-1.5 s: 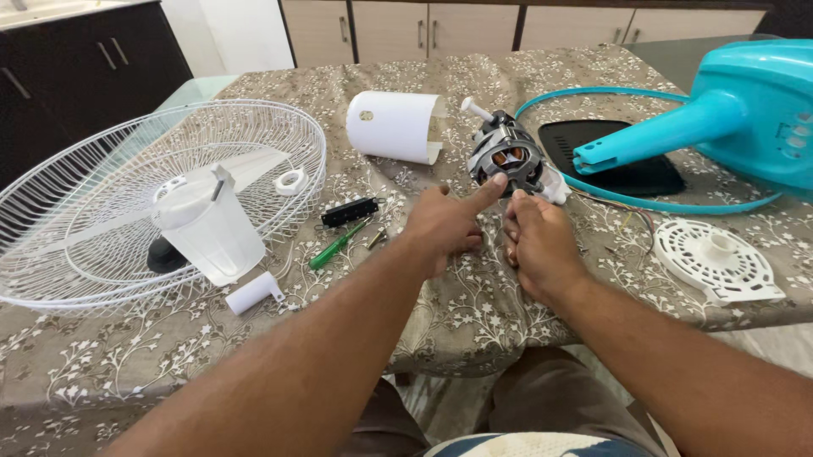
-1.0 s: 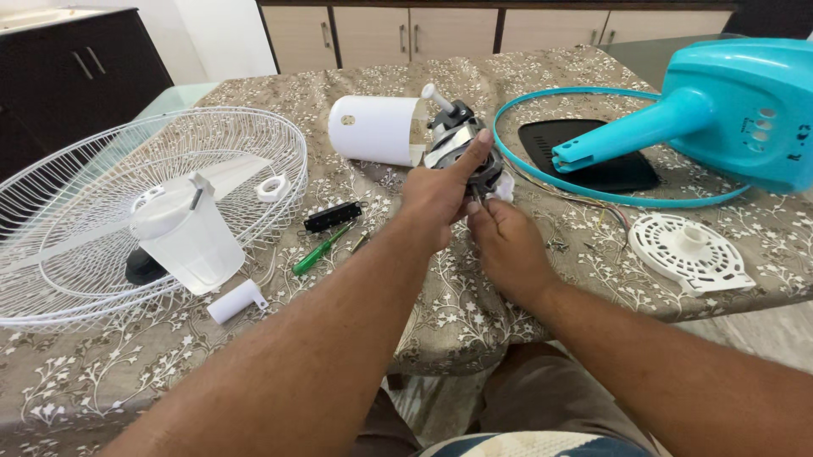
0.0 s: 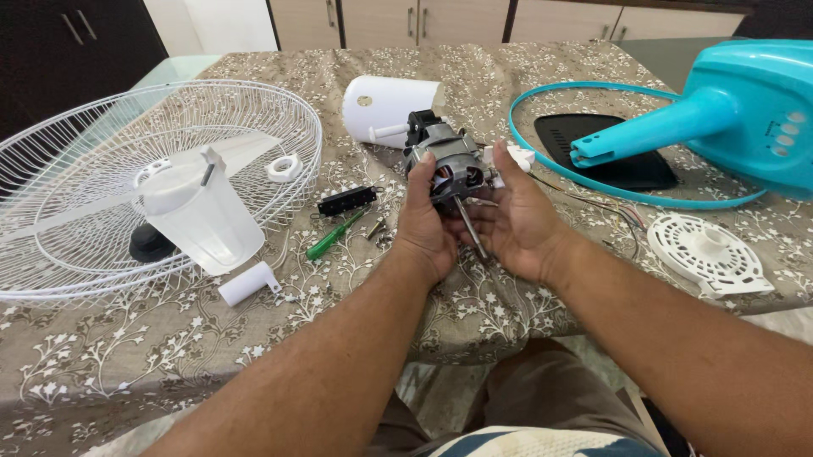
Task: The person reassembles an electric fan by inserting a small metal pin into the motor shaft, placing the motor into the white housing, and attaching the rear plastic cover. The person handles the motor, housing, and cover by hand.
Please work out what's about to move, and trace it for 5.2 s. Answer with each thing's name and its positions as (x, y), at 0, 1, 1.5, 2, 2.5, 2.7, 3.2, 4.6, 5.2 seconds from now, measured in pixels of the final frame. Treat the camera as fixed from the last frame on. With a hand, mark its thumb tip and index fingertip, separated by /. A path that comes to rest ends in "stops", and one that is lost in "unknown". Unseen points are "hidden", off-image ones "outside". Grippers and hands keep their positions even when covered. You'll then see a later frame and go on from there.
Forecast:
grey metal fan motor with shaft: (445, 165) (507, 167) (505, 166) (500, 162) (502, 165) (502, 165) (505, 169) (501, 178) (494, 178)
white plastic motor housing: (389, 108) (389, 108) (389, 108) (387, 98) (401, 124) (413, 148) (414, 150) (428, 143) (416, 151)
left hand: (429, 154)/(471, 176) (495, 146)/(472, 154) (445, 128)/(361, 129) (403, 124)/(335, 119) (431, 178)/(376, 157) (462, 193)/(407, 189) (398, 174)/(426, 172) (454, 162)/(363, 174) (412, 166)/(420, 166)
right hand: (505, 148)/(457, 195) (541, 159)/(496, 164) (542, 157)/(494, 164) (536, 154)/(491, 162) (539, 152)/(489, 161) (539, 153)/(489, 161) (544, 159)/(490, 165) (522, 165)/(487, 174) (508, 196)/(490, 195)

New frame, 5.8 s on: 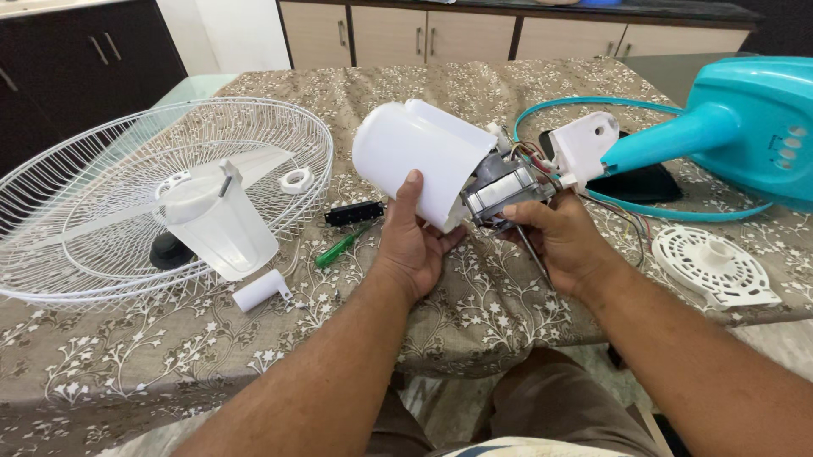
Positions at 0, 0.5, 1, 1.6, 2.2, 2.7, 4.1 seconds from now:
grey metal fan motor with shaft: (500, 188) (503, 186) (502, 190) (540, 172) (530, 187) (531, 184) (517, 213)
white plastic motor housing: (420, 160) (418, 159) (406, 162) (413, 165) (408, 165) (398, 137) (468, 160)
left hand: (415, 174)/(422, 176) (407, 172)/(421, 174) (402, 171)/(413, 173) (374, 172)/(426, 175) (350, 177)/(419, 165) (383, 133)/(401, 147) (470, 168)/(438, 168)
right hand: (507, 208)/(501, 179) (520, 198)/(514, 164) (519, 204)/(508, 187) (584, 184)/(536, 163) (571, 200)/(524, 181) (568, 196)/(522, 184) (517, 222)/(506, 203)

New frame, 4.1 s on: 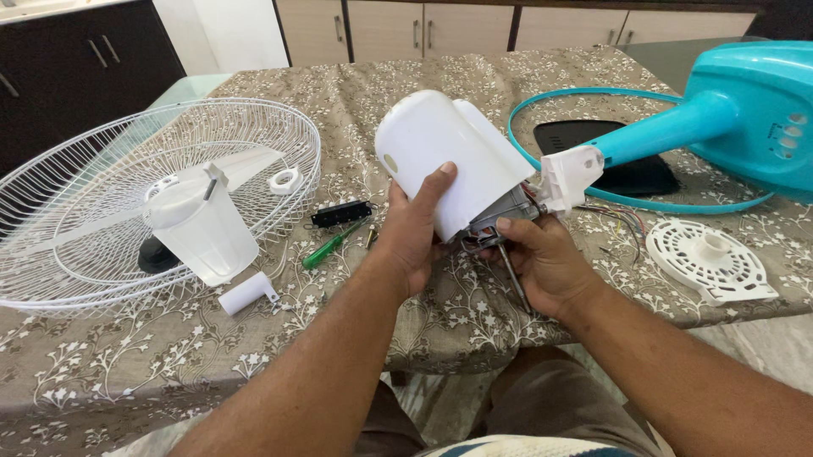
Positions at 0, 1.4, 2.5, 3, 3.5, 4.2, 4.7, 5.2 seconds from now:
grey metal fan motor with shaft: (502, 213) (479, 205) (491, 198) (494, 193) (497, 186) (494, 192) (488, 188) (497, 202)
white plastic motor housing: (450, 160) (415, 184) (427, 179) (427, 165) (431, 169) (429, 175) (424, 172) (435, 180)
left hand: (450, 169)/(422, 169) (419, 184)/(419, 195) (442, 176)/(439, 198) (430, 149)/(342, 176) (424, 153)/(351, 172) (419, 167)/(358, 167) (407, 162)/(362, 174) (435, 172)/(361, 173)
right hand: (501, 223)/(491, 203) (475, 240)/(490, 198) (481, 223)/(479, 212) (489, 205)/(485, 202) (485, 209)/(490, 194) (476, 216)/(490, 187) (478, 216)/(501, 178) (488, 212)/(491, 207)

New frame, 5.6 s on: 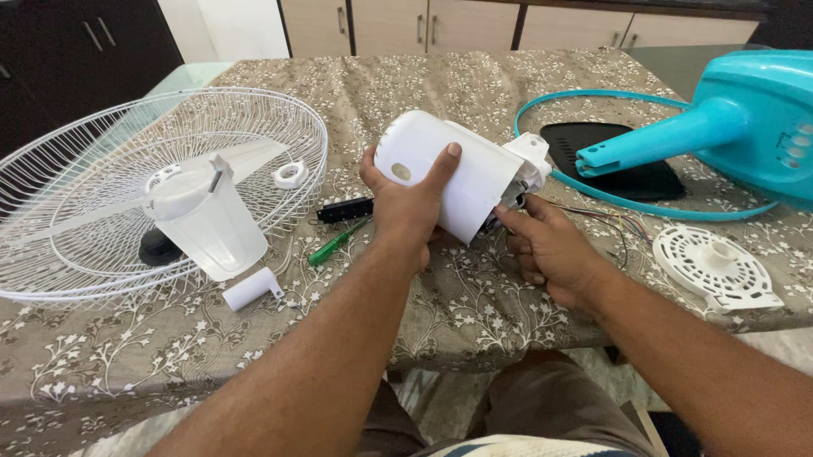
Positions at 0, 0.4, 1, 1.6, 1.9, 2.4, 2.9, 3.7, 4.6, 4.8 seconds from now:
grey metal fan motor with shaft: (509, 201) (518, 191) (511, 199) (509, 210) (499, 209) (497, 210) (494, 209) (482, 206) (500, 205) (508, 204)
white plastic motor housing: (447, 171) (452, 168) (451, 167) (448, 170) (435, 163) (433, 163) (429, 159) (409, 141) (438, 148) (444, 156)
left hand: (456, 149)/(364, 147) (455, 151)/(374, 152) (447, 163)/(371, 154) (403, 160)/(447, 161) (399, 152)/(428, 165) (398, 148)/(426, 157) (401, 140)/(412, 155) (376, 121)/(401, 126) (422, 125)/(409, 134) (433, 144)/(422, 153)
right hand: (501, 209)/(498, 206) (507, 204)/(506, 206) (502, 212)/(503, 195) (486, 243)/(523, 191) (489, 244)/(525, 194) (488, 241)/(520, 193) (488, 242)/(522, 195) (489, 245)/(517, 192) (498, 237)/(527, 196) (504, 232)/(532, 195)

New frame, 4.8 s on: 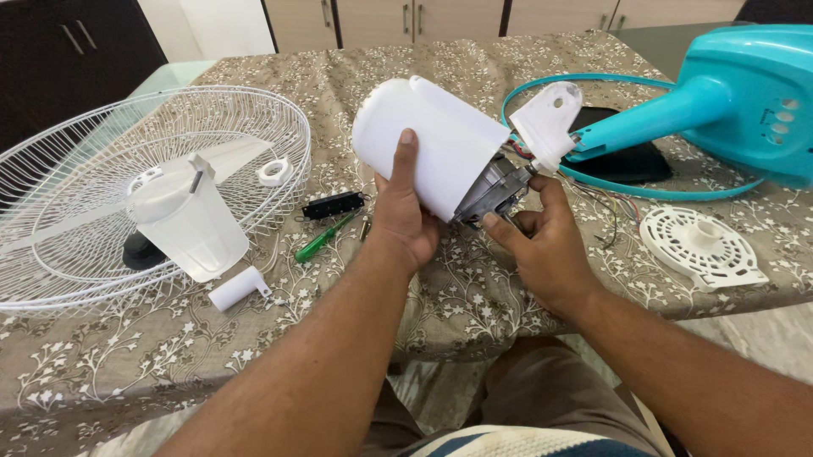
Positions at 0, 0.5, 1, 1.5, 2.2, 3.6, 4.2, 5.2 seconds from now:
grey metal fan motor with shaft: (493, 192) (496, 197) (491, 175) (499, 192) (481, 204) (448, 183) stops
white plastic motor housing: (427, 145) (440, 162) (431, 145) (444, 155) (446, 164) (429, 150) (429, 151) (429, 142)
left hand: (413, 133)/(406, 143) (416, 159)/(430, 154) (428, 154)/(390, 157) (457, 143)/(372, 175) (440, 152)/(442, 172) (418, 216)/(389, 174) (411, 210)/(393, 170) (488, 250)/(471, 216)
right hand: (490, 221)/(517, 182) (491, 190)/(503, 177) (487, 163)/(487, 156) (507, 149)/(492, 195) (491, 175)/(472, 197) (444, 235)/(457, 218) (442, 243)/(455, 220) (497, 218)/(507, 210)

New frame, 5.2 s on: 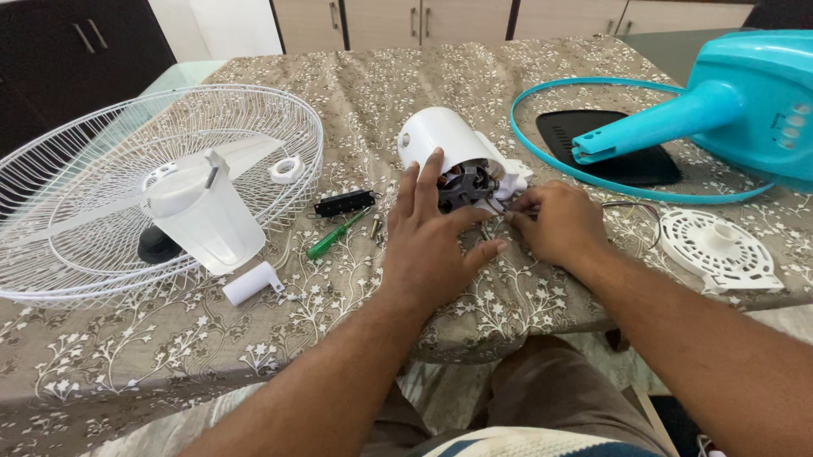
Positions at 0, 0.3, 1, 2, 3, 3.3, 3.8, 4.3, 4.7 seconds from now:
grey metal fan motor with shaft: (465, 185) (463, 185) (453, 188) (452, 186) (454, 191) (457, 189) (449, 194) stops
white plastic motor housing: (446, 145) (442, 145) (438, 149) (437, 149) (441, 154) (439, 150) (431, 157) stops
left hand: (502, 252)/(485, 218) (479, 251)/(468, 222) (467, 252)/(453, 226) (480, 246)/(455, 213) (441, 223)/(408, 187) (452, 230)/(427, 202) (379, 285)/(369, 280) (265, 305)/(261, 302) (313, 308)/(304, 302)
right hand: (510, 221)/(519, 214) (513, 201)/(521, 198) (542, 162)/(551, 160) (510, 159)/(503, 169) (529, 157)/(540, 167) (545, 146)/(557, 157) (376, 266)/(384, 256) (328, 287)/(334, 253) (336, 280)/(337, 258)

